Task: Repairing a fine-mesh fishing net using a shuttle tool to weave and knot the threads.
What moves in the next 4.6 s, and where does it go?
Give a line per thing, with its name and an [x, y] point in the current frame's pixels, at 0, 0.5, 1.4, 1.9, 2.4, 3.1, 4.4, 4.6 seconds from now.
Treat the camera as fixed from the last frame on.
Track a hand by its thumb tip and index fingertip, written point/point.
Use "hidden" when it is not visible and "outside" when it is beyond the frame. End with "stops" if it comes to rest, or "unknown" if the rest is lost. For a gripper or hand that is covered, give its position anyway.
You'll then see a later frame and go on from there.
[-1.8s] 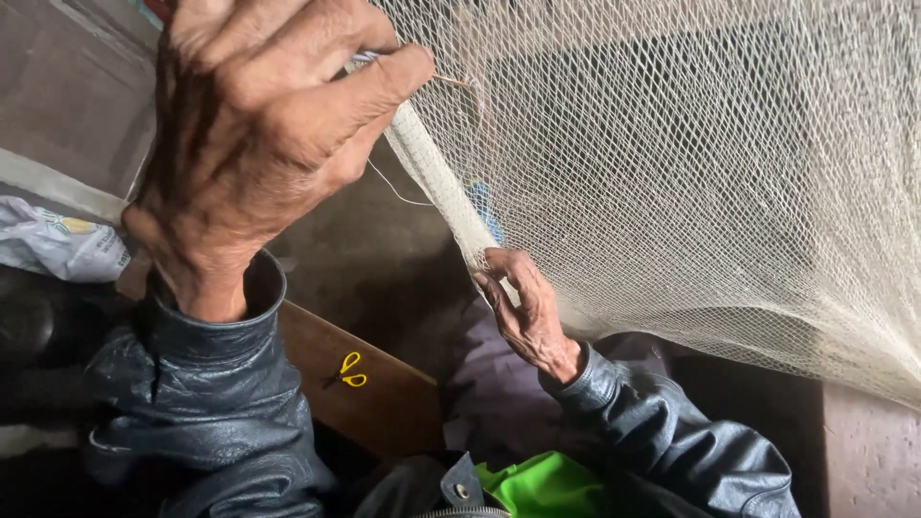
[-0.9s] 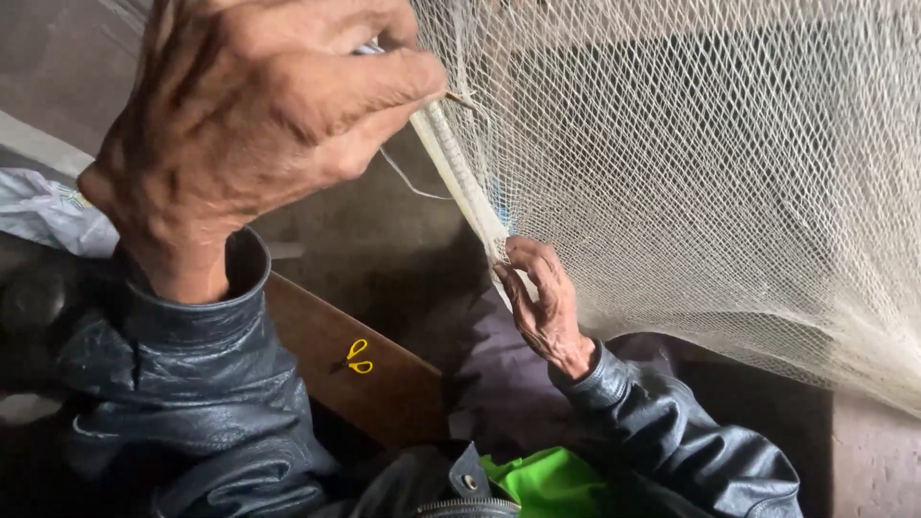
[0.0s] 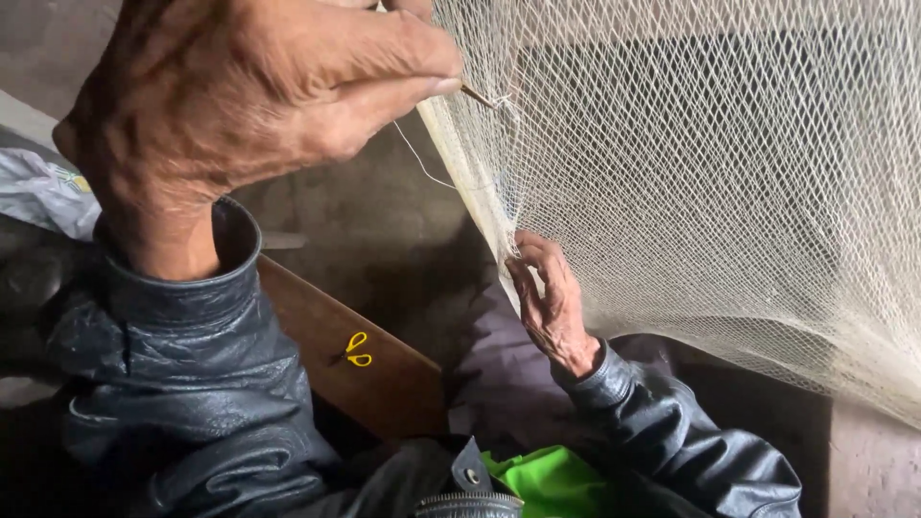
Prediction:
white fine-mesh fishing net: [673, 161] [678, 165] [687, 170] [690, 166] [693, 160] [694, 155] [690, 157] [681, 158]
thin netting shuttle wound with white thread: [396, 29] [420, 60] [481, 139] [554, 193] [446, 304] [469, 289] [441, 236] [436, 232]
left hand: [435, 39]/[428, 73] [492, 90]/[446, 96] [536, 109]/[543, 123] [603, 254]/[609, 244] [441, 326]/[466, 314] [475, 282]/[492, 290] [471, 204]/[465, 218] [462, 212]/[460, 224]
right hand: [516, 264]/[547, 255] [515, 265]/[555, 255] [517, 269]/[552, 257] [531, 285]/[532, 277] [521, 262]/[526, 261] [520, 264]/[521, 264] [546, 138]/[550, 134] [551, 120]/[616, 94]

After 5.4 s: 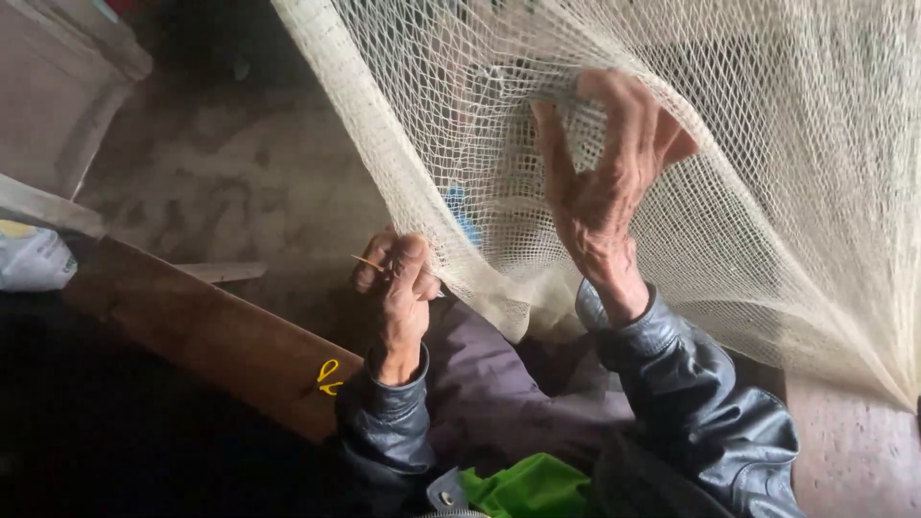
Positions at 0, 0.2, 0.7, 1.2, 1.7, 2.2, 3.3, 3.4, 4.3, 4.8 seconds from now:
white fine-mesh fishing net: [640, 165] [640, 166] [637, 172] [641, 158] [646, 151] [642, 147] [654, 143] [660, 144] [658, 149] [657, 151]
thin netting shuttle wound with white thread: [394, 275] [394, 277] [389, 282] [387, 279] [387, 278] [380, 284] [381, 283] [387, 283] [467, 208] [491, 193]
left hand: [418, 247]/[414, 261] [415, 248]/[409, 268] [407, 253]/[402, 274] [410, 239]/[405, 254] [410, 240]/[406, 250] [408, 242]/[406, 260] [410, 244]/[402, 242] [416, 245]/[398, 226] [519, 172]/[519, 173] [540, 157]/[540, 172]
right hand: [538, 99]/[579, 83] [533, 100]/[554, 96] [531, 106]/[544, 105] [556, 164]/[563, 160] [553, 174]/[573, 183] [572, 160]/[577, 161] [600, 166]/[593, 171] [601, 167]/[594, 171] [589, 183]/[587, 181] [582, 182]/[581, 176]

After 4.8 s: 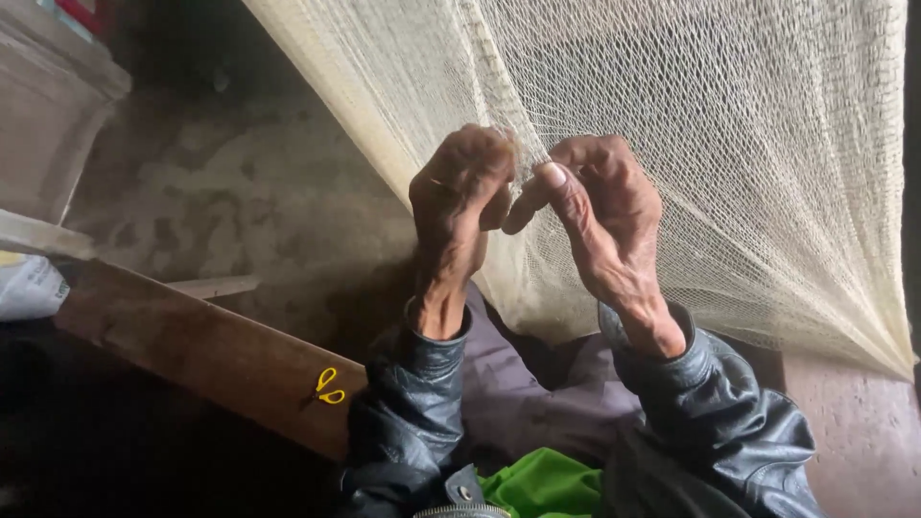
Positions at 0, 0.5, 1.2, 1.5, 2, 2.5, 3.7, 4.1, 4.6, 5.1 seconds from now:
thin netting shuttle wound with white thread: [460, 193] [453, 236] [442, 247] [443, 249] [434, 256] stops
left hand: [504, 154]/[509, 169] [475, 189]/[463, 193] [467, 207]/[462, 221] [465, 216]/[456, 226] [455, 224]/[443, 236] [451, 226]/[442, 233] [446, 211]/[435, 237] [435, 221]/[427, 225] [433, 216]/[429, 221] [451, 215]/[444, 225]
right hand: [545, 177]/[544, 171] [548, 185]/[552, 167] [543, 175]/[552, 188] [536, 170]/[566, 163] [538, 177]/[529, 172] [512, 190]/[495, 165] [519, 187]/[541, 168] [520, 192]/[531, 161] [522, 190]/[536, 168] [528, 194]/[557, 154]

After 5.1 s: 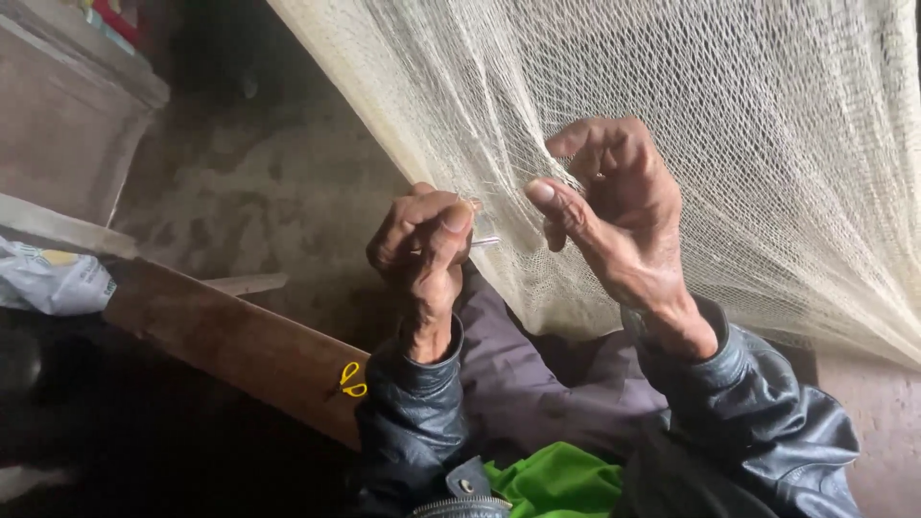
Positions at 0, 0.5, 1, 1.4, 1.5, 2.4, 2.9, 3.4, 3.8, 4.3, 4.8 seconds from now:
thin netting shuttle wound with white thread: [443, 246] [441, 247] [443, 248] [430, 249] [428, 251] [453, 216] [457, 223] [459, 223] [465, 225] [454, 250] [461, 351]
left hand: [463, 211]/[456, 221] [465, 210]/[462, 220] [471, 208]/[469, 224] [455, 200]/[438, 189] [455, 204]/[434, 191] [499, 185]/[480, 148] [496, 177]/[491, 172] [492, 174]/[488, 166] [497, 168]/[493, 159] [457, 187]/[448, 192] [397, 254]/[422, 275]
right hand: [538, 189]/[567, 148] [551, 193]/[560, 168] [562, 195]/[558, 161] [560, 191]/[554, 152] [559, 190]/[555, 152] [557, 200]/[552, 151] [557, 198]/[554, 155] [558, 186]/[553, 168] [563, 183]/[562, 152] [568, 181]/[565, 161] [571, 175]/[562, 168]

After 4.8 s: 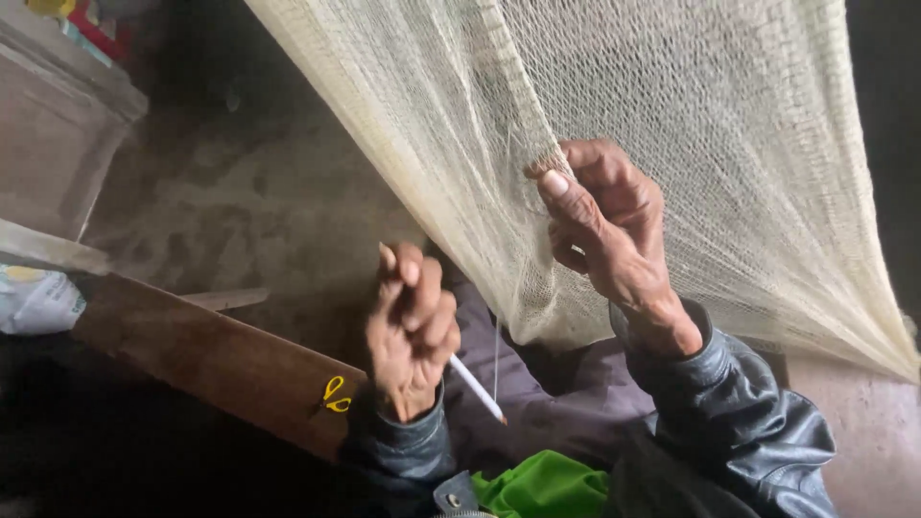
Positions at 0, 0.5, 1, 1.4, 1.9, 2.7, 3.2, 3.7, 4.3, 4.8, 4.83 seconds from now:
white fine-mesh fishing net: [607, 141] [587, 129] [578, 124] [562, 119] [572, 126] [586, 142] [596, 143] [595, 157] stops
thin netting shuttle wound with white thread: [449, 357] [461, 413] [476, 453] [389, 352] [421, 249] [460, 233] [328, 251] [368, 237] [341, 203] [356, 208] [358, 208]
left hand: [385, 263]/[410, 283] [403, 304]/[431, 339] [476, 314]/[493, 352] [316, 263]/[347, 288] [185, 322]/[282, 293] [419, 274]/[437, 222] [285, 284]/[277, 245] [346, 203]/[368, 193] [305, 223]/[296, 199] [326, 203]/[341, 184] [328, 201]/[345, 183]
right hand: [551, 184]/[543, 178] [554, 176]/[543, 173] [562, 196]/[551, 186] [552, 197]/[542, 186] [593, 185]/[572, 171] [586, 178]/[569, 165] [626, 142]/[615, 142] [708, 96]/[708, 110] [767, 99]/[771, 88] [783, 92]/[770, 110] [789, 94]/[779, 94]

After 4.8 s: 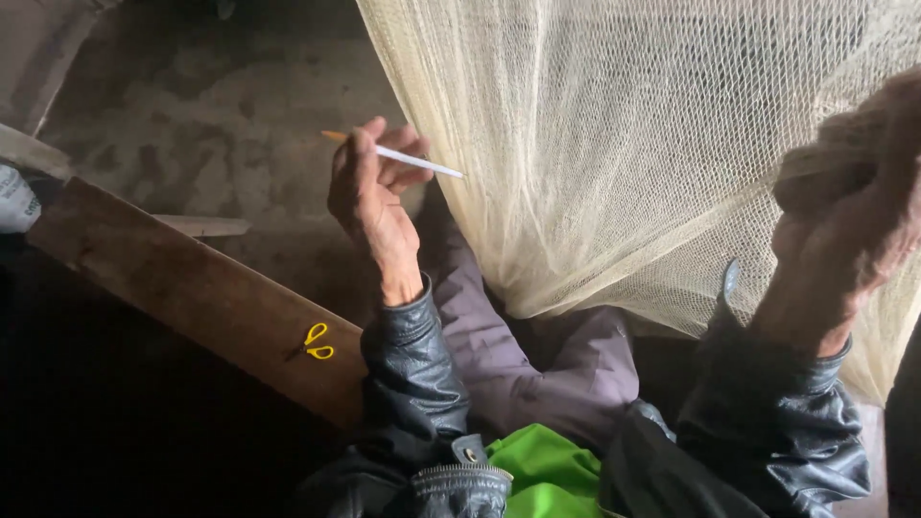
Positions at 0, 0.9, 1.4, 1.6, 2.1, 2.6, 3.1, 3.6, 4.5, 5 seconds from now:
white fine-mesh fishing net: [655, 144] [651, 147] [684, 127] [692, 100] [687, 105] [690, 106] [694, 105] [693, 108] [657, 107] [652, 103]
thin netting shuttle wound with white thread: [391, 154] [392, 140] [345, 188] [424, 181] [507, 149] [526, 157] [402, 219] [394, 222] [385, 226] [381, 229]
left hand: [361, 140]/[378, 123] [358, 155]/[360, 125] [327, 159]/[347, 151] [402, 130]/[438, 117] [530, 93]/[540, 102] [564, 126]/[559, 134] [409, 167]/[420, 176] [405, 169]/[413, 180] [392, 171]/[398, 173] [391, 163]/[388, 171]
right hand: [910, 105]/[891, 104] [906, 114]/[881, 127] [828, 111]/[829, 169] [700, 141]/[669, 139] [652, 159]/[624, 156] [652, 155]/[623, 150] [646, 152]/[640, 138] [616, 144]/[658, 100] [628, 155]/[649, 142] [625, 127]/[638, 128]

